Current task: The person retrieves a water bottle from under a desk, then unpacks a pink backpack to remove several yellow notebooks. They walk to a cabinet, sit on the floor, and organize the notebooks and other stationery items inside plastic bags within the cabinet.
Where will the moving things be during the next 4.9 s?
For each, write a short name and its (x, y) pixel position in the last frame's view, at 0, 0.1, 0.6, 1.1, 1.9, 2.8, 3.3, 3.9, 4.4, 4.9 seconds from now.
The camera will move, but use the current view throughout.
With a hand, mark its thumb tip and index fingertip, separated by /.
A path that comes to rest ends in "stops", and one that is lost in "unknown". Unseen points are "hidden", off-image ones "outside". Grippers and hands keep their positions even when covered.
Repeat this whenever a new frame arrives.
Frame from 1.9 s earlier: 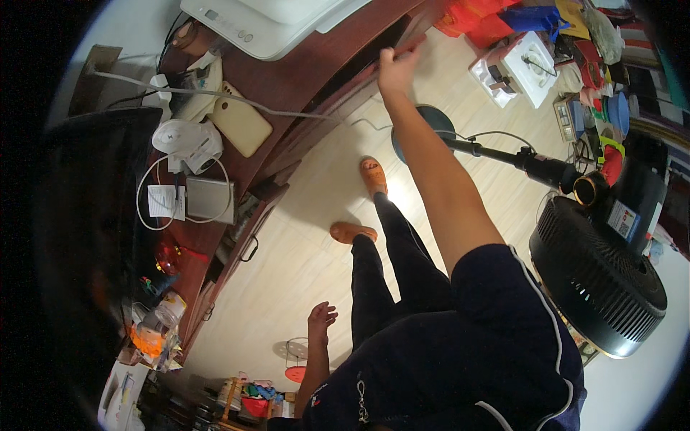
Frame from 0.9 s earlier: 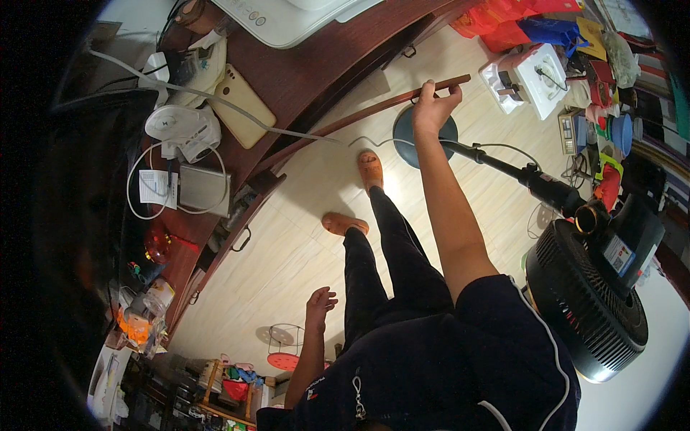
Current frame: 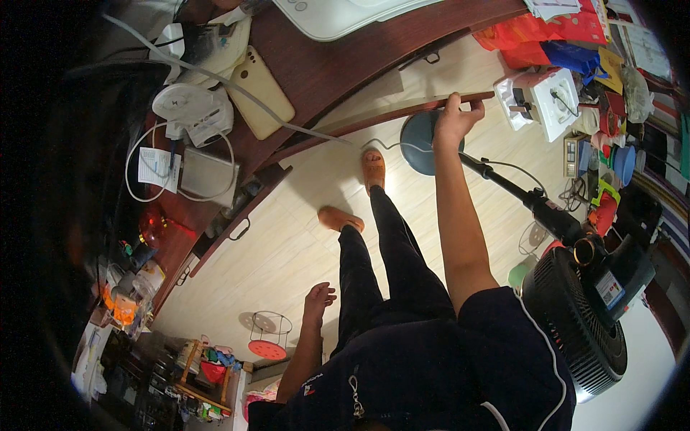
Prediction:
reddish-brown cabinet door: (383, 117) (382, 111) (383, 125) (382, 140) (348, 156) (352, 161) (346, 160) (343, 155) (365, 142) (364, 142)
left hand: (326, 288)/(328, 284) (327, 287)/(329, 284) (331, 286)/(333, 283) (331, 269)/(332, 265) (382, 163)/(380, 141) (389, 172)/(390, 156) (384, 165)/(395, 142) (382, 164)/(393, 140) stops
right hand: (455, 93)/(476, 99) (452, 85)/(474, 90) (458, 104)/(476, 109) (462, 125)/(477, 132) (345, 127)/(350, 125) (323, 121)/(329, 115) (317, 131)/(322, 122) (357, 71)/(366, 68) (368, 51)/(376, 37) unknown

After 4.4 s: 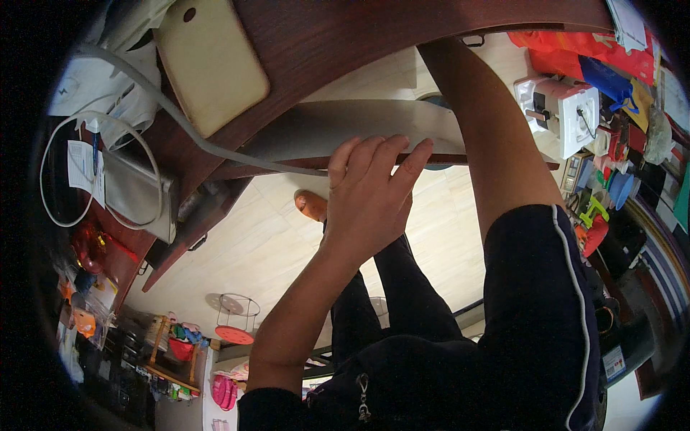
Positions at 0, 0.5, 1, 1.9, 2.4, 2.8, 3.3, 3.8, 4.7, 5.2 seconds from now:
reddish-brown cabinet door: (372, 135) (370, 133) (369, 134) (362, 133) (345, 136) (395, 117) (338, 87) stops
clear container with teal lid: hidden hidden hidden hidden hidden (503, 64) (684, 209) outside outside outside
left hand: (404, 178)/(427, 148) (399, 179)/(423, 147) (404, 179)/(424, 148) (406, 178)/(425, 148) (403, 178)/(423, 142) (403, 165)/(429, 120) (399, 285)/(401, 246) outside/(206, 415) outside (298, 426)/(289, 421)

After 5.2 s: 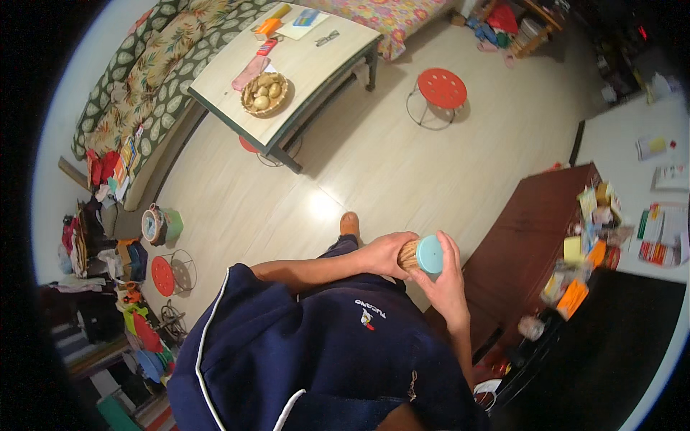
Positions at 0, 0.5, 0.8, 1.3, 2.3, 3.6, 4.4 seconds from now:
clear container with teal lid: (420, 255) (328, 89) (317, 73) (299, 50) (305, 46) stops
left hand: (411, 273)/(419, 239) (331, 98)/(322, 90) (320, 77)/(308, 75) (302, 56)/(296, 54) (341, 68)/(338, 74) (472, 93)/(467, 95) (473, 60)/(471, 60)
right hand: (419, 267)/(445, 233) (410, 175)/(415, 168) (426, 107)/(430, 106) (428, 101)/(433, 105) (416, 75)/(419, 82) (515, 139)/(512, 146) (544, 91)/(544, 96)

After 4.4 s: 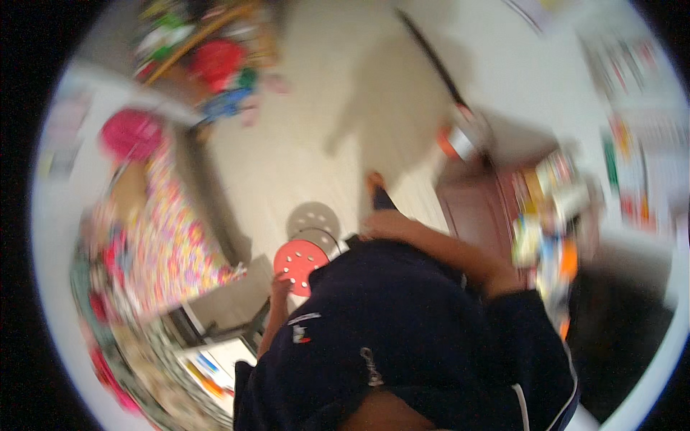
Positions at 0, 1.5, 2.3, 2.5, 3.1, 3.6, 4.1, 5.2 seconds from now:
pink backpack: (132, 136) (132, 136) (132, 138) (119, 156) (123, 235) (144, 256) (152, 258) (155, 267)
left hand: (284, 279)/(282, 272) (238, 238)/(241, 237) (192, 210)/(195, 210) (185, 231)/(189, 229) (120, 237)/(119, 247) (133, 256)/(131, 269) (133, 267)/(138, 271) (138, 283)/(139, 291)
right hand: (366, 236)/(371, 230) (151, 125)/(149, 121) (114, 130)/(116, 125) (95, 153)/(100, 149) (101, 228)/(105, 226) (131, 260)/(135, 260) (139, 252)/(140, 251) (136, 278)/(136, 277)

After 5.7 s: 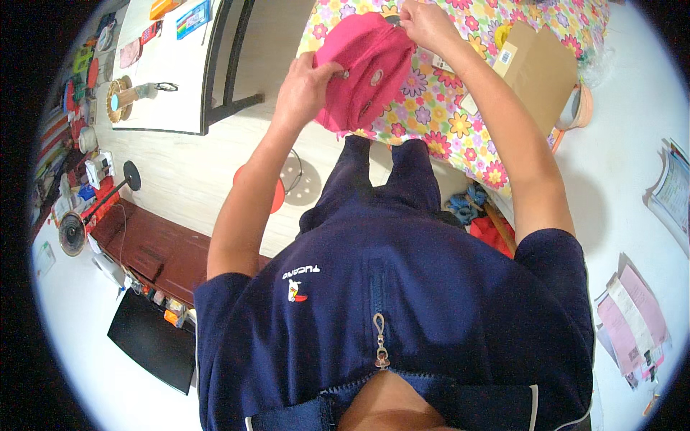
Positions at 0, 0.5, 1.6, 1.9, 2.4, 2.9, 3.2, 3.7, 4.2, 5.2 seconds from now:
pink backpack: (361, 71) (370, 74) (339, 63) (343, 64) (354, 62) (355, 71) (354, 69) (360, 69) (370, 85) (347, 68)
left hand: (329, 73)/(337, 67) (350, 98)/(348, 85) (310, 135)/(303, 134) (337, 97)/(299, 86) (329, 81)/(304, 69) (332, 114)/(332, 124) (339, 115)/(340, 115) (349, 116)/(346, 118) (335, 149)/(331, 146) (291, 67)/(283, 60)
right hand: (404, 19)/(402, 19) (407, 31)/(412, 31) (342, 15)/(334, 1) (346, 23)/outside (396, 111)/(404, 103) (388, 99)/(371, 91) (363, 107)/(344, 67) (365, 119)/(359, 92) (386, 117)/(385, 104) (379, 84)/(387, 77)

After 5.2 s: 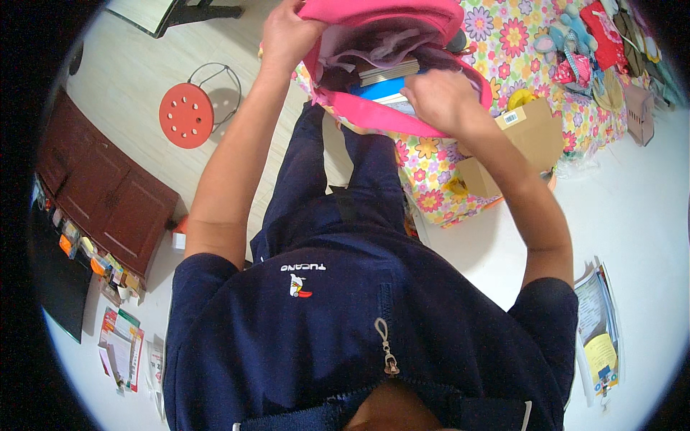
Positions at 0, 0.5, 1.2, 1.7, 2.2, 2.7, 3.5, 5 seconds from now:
pink backpack: (388, 56) (389, 61) (399, 50) (398, 53) (404, 57) (391, 54) (384, 65) (383, 55)
white printed paper sheet: (401, 108) (401, 108) (388, 65) (394, 49) (431, 44) (418, 28) (427, 23) (420, 40)
blue-covered book: (382, 89) (381, 95) hidden hidden hidden hidden hidden (417, 84)
stack of yellow-brown notebooks: (388, 72) (379, 83) (381, 50) hidden hidden hidden hidden (389, 65)
left hand: (324, 12)/outside (331, 24)/(324, 7) (350, 56)/(327, 24) (399, 124)/(393, 108) (403, 108)/(410, 82) (367, 33)/(368, 23) (367, 44)/(367, 26) (376, 39)/(384, 27)
right hand: (407, 95)/(418, 92) (420, 97)/(396, 82) (394, 31)/(381, 10) (396, 33)/(386, 6) (407, 27)/outside (432, 27)/(421, 24) (389, 82)/(390, 66) (445, 91)/(426, 90)

